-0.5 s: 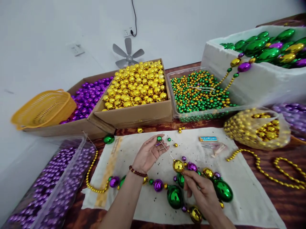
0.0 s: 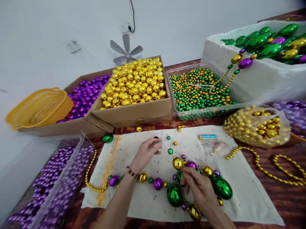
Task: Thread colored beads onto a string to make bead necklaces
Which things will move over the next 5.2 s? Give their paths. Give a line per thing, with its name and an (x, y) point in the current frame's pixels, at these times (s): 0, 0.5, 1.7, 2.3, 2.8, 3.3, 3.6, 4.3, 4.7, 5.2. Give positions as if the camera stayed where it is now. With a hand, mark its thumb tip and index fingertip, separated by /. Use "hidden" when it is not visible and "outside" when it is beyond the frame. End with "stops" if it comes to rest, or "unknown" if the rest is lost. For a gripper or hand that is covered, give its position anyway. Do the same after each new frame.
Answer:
bead necklace string with needle: (178, 164) (179, 165) (177, 165) (177, 166) (180, 163) (179, 162) (179, 161) (177, 162) (172, 167) (169, 164)
small green bead: (170, 151) (173, 155) (171, 155) (171, 157) (174, 153) (173, 152) (173, 151) (171, 153) (165, 159) (162, 156)
large purple bead: hidden (155, 138) (159, 137) (166, 149) (170, 145) (168, 144) (169, 142) (167, 145) (159, 151) (156, 149)
small gold bead: (175, 144) (175, 144) (175, 144) (175, 144) (175, 142) (160, 139) (162, 142) (152, 139) (146, 139) (148, 141)
left hand: (159, 142)/(161, 140) (158, 141)/(158, 138) (159, 139)/(157, 128) (164, 140)/(167, 136) (176, 144)/(178, 144) (159, 138)/(164, 134) (161, 141)/(164, 138) (151, 140)/(155, 138) (144, 137)/(150, 135) (147, 140)/(150, 138)
right hand: (185, 174)/(180, 171) (187, 175)/(182, 173) (183, 176)/(179, 175) (185, 173)/(181, 177) (188, 171)/(183, 173) (186, 170)/(182, 171) (185, 169)/(182, 172) (182, 170)/(180, 173) (179, 174)/(177, 179) (175, 170)/(174, 174)

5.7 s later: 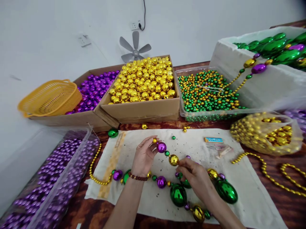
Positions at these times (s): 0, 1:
bead necklace string with needle: (174, 160) (164, 166)
small green bead: (167, 153) (160, 159)
large purple bead: (162, 147) (156, 150)
right hand: (181, 167)/(179, 168) (170, 151)/(166, 151)

